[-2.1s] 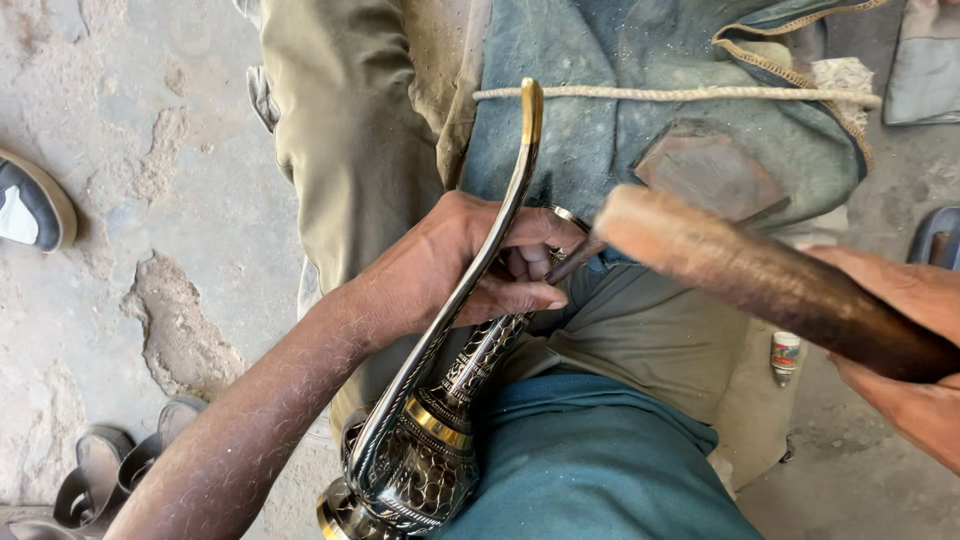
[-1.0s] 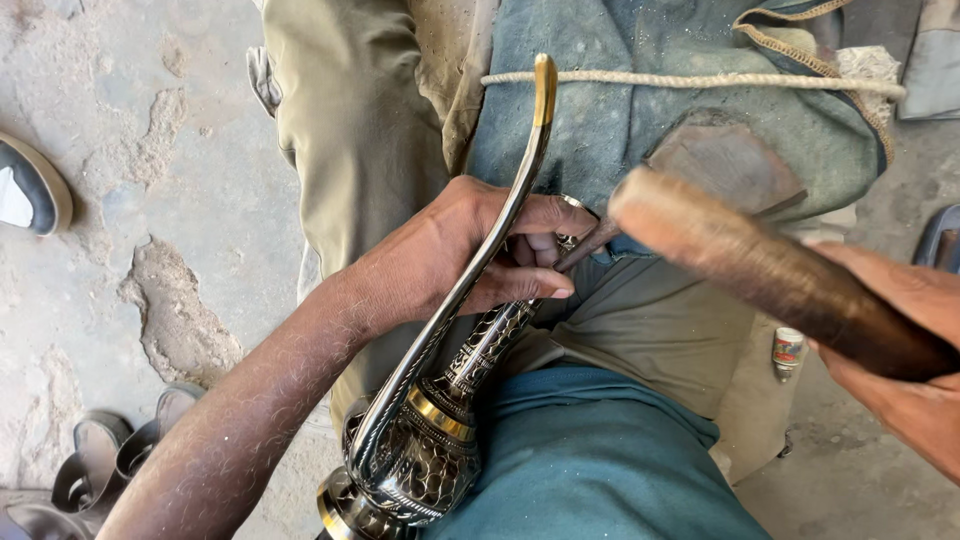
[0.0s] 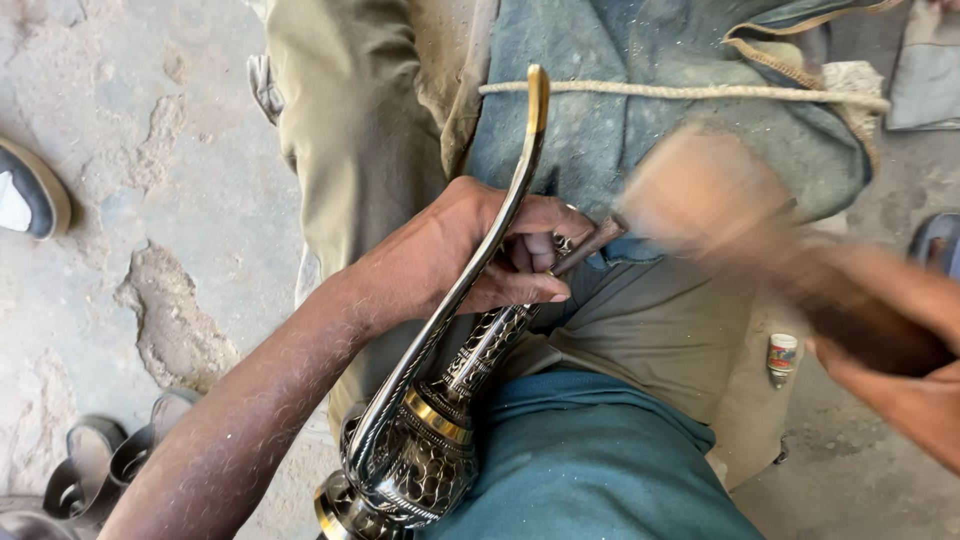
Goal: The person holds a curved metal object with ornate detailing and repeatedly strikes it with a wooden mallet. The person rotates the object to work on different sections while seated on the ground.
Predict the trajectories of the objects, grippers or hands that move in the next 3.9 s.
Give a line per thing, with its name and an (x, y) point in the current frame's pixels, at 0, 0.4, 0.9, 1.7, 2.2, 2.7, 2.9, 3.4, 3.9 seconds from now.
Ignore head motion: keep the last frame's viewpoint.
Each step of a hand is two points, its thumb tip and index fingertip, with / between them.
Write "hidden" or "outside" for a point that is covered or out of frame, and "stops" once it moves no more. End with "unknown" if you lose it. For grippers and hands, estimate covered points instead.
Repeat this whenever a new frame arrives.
thick wooden mallet stick: (795, 262) (877, 196) (808, 243) (851, 195) (824, 217) (831, 181) (789, 232) (841, 179) (860, 160)
small metal chisel: (585, 247) (584, 245) (580, 242) (578, 244) (567, 241) (563, 235) (564, 242) (571, 233) (575, 235)
left hand: (565, 299)/(596, 233) (566, 298)/(594, 232) (565, 291)/(596, 223) (565, 293)/(599, 226) (561, 283)/(559, 238) (562, 283)/(579, 218) stops
right hand: (805, 338)/(797, 259) (808, 335)/(827, 277) (805, 333)/(815, 249) (806, 328)/(824, 269) (837, 309)/(859, 259) (819, 292)/(838, 238) (828, 300)/(838, 240) (843, 287)/(852, 228) (825, 300)/(827, 266)

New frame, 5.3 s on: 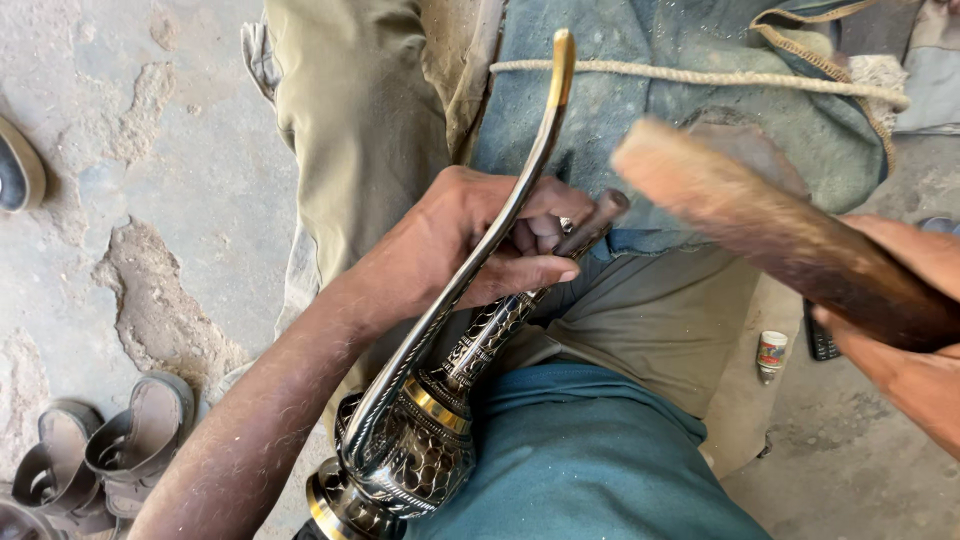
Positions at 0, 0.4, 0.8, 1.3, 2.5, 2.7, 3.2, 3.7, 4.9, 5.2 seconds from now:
thick wooden mallet stick: (792, 240) (904, 313) (930, 331) (835, 296) (836, 246) (827, 244) (863, 242) (865, 239) (862, 282) (792, 241)
small metal chisel: (586, 229) (588, 231) (592, 243) (519, 240) (541, 304) (546, 305) (546, 298) (543, 294) (537, 290) (535, 291)
left hand: (576, 279)/(597, 215) (576, 287)/(559, 255) (578, 293)/(571, 257) (513, 286)/(504, 272) (522, 360)/(552, 283) (524, 359)/(547, 295) (524, 355)/(553, 285) (525, 355)/(554, 273) (521, 341)/(554, 266) (522, 341)/(554, 269)
right hand: (819, 305)/(831, 254) (801, 345)/(827, 329) (805, 338)/(837, 313) (759, 339)/(787, 314) (752, 354)/(759, 300) (769, 361)/(766, 305) (773, 341)/(790, 299) (779, 347)/(795, 292) (773, 322)/(802, 272) (771, 337)/(774, 275)

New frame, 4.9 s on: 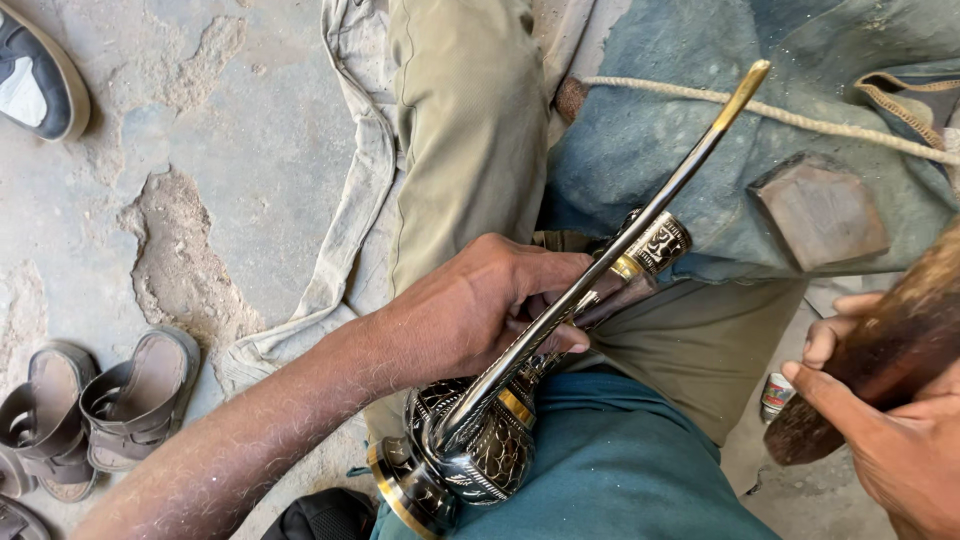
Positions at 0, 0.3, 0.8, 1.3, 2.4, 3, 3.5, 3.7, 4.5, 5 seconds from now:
thick wooden mallet stick: (893, 342) (827, 294) (902, 344) (896, 304) (794, 349) (725, 366) (808, 327) (819, 321) (830, 322) (726, 362)
small metal chisel: (610, 305) (610, 305) (606, 312) (599, 322) (599, 337) (592, 336) (596, 334) (597, 336) stops
left hand: (590, 351)/(629, 285) (591, 352)/(631, 287) (592, 361)/(636, 289) (582, 370)/(622, 308) (573, 382)/(597, 335) (569, 382)/(602, 332) (568, 383)/(600, 338) (571, 382)/(600, 338) stops
right hand: (800, 367)/(835, 324) (793, 381)/(805, 323) (810, 379)/(852, 334) (801, 374)/(817, 347) (770, 410)/(788, 364) (759, 417)/(772, 358) (765, 417)/(777, 356) (759, 414)/(770, 357) (755, 408)/(775, 351) (753, 410)/(769, 360)

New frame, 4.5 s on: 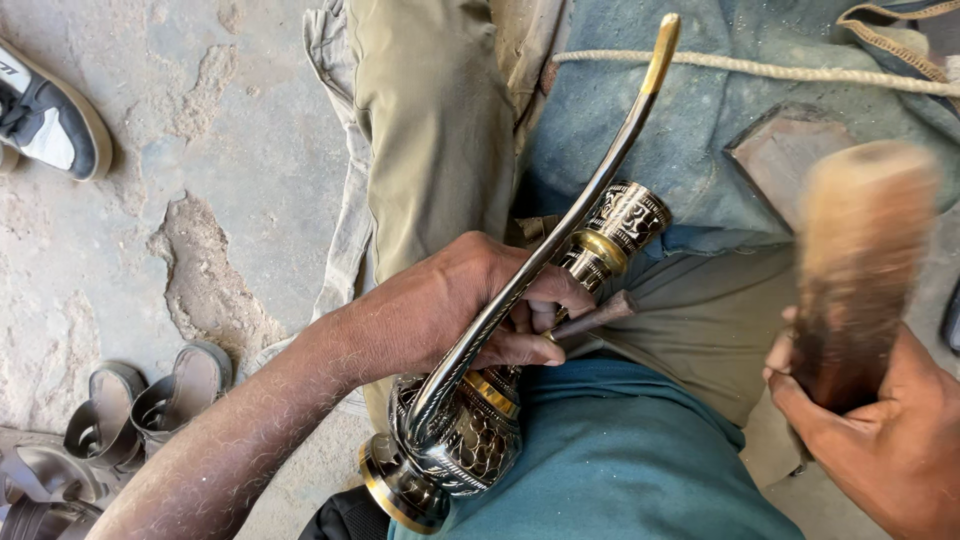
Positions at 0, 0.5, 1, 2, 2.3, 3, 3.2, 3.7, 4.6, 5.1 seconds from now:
thick wooden mallet stick: (858, 282) (746, 334) (870, 284) (895, 374) (912, 329) (917, 282) (814, 302) (806, 296) (800, 317) (817, 303)
small metal chisel: (591, 318) (591, 322) (595, 319) (600, 313) (596, 310) (575, 303) (578, 300) (576, 298) (581, 300) (584, 301)
left hand: (565, 364)/(592, 319) (569, 366)/(596, 321) (568, 366)/(595, 315) (570, 360)/(604, 307) (565, 358)/(604, 311) (563, 352)/(583, 293) (561, 352)/(580, 288) (563, 347)/(578, 288) (567, 351)/(587, 288) (568, 354)/(600, 289)
right hand: (781, 381)/(799, 319) (778, 383)/(792, 328) (800, 372)/(823, 335) (825, 361)/(873, 318) (817, 378)/(823, 349) (817, 401)/(818, 360) (806, 392)/(823, 315) (808, 393)/(806, 346) (826, 374)/(852, 315) (828, 381)/(829, 312)

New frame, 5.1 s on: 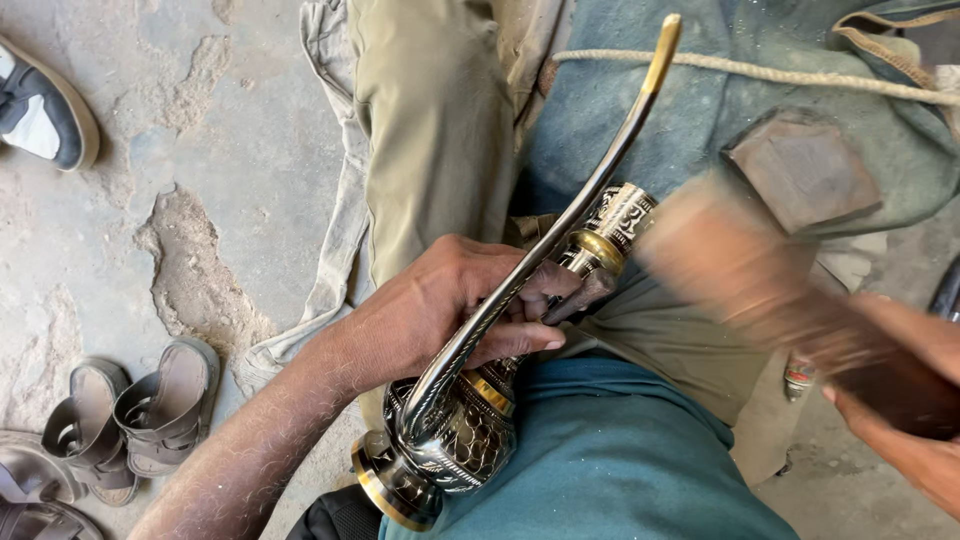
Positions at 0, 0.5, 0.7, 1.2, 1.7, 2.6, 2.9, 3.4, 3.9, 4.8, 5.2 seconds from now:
thick wooden mallet stick: (802, 307) (920, 264) (941, 314) (857, 295) (864, 308) (795, 337) (820, 304) (803, 325) (932, 310) (875, 316) (899, 312)
small metal chisel: (578, 300) (579, 303) (581, 302) (589, 302) (588, 303) (585, 298) (588, 295) (588, 292) (588, 288) (505, 269) (570, 251)
left hand: (561, 353)/(593, 289) (567, 352)/(605, 284) (560, 352)/(597, 291) (565, 353)/(598, 296) (566, 352)/(597, 293) (566, 346)/(595, 284) (571, 345)/(597, 286) (574, 341)/(595, 282) (572, 339)/(599, 275) (486, 301)/(516, 266) (559, 304)/(578, 257)
right hand: (812, 384)/(813, 316) (823, 385)/(832, 310) (819, 391)/(850, 309) (836, 393)/(852, 354) (838, 394)/(835, 334) (830, 405)/(818, 347) (813, 396)/(792, 345) (835, 402)/(826, 362) (813, 388)/(837, 346) (795, 347)/(826, 329) (803, 337)/(847, 316)

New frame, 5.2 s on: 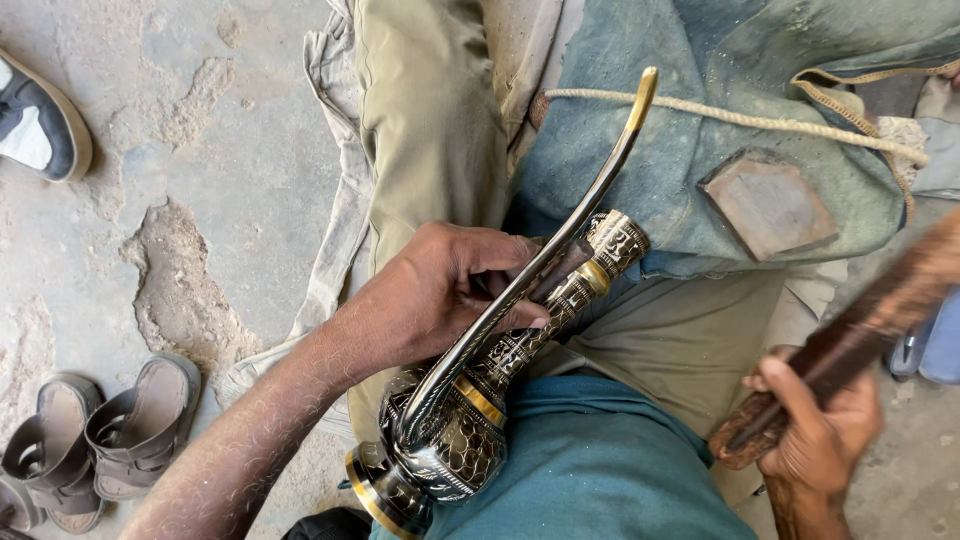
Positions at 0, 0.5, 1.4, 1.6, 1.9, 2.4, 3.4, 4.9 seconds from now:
thick wooden mallet stick: (855, 337) (872, 281) (854, 227) (863, 221) (763, 296) (809, 263) (770, 309) (925, 197)
small metal chisel: (557, 274) (564, 271) (582, 281) (584, 282) (584, 286) (585, 287) (587, 295) (584, 268)
left hand: (546, 325)/(564, 281) (568, 316)/(559, 287) (577, 333)/(596, 265) (575, 335)/(602, 259) (576, 337)/(612, 255) (573, 340)/(597, 272) (576, 335)/(604, 274) (583, 317)/(577, 274)
right hand: (771, 360)/(810, 341) (802, 366)/(826, 354) (816, 349)/(819, 305) (817, 354)/(822, 311) (797, 354)/(811, 316) (808, 354)/(820, 326) (815, 373)/(819, 337) (814, 336)/(825, 295)

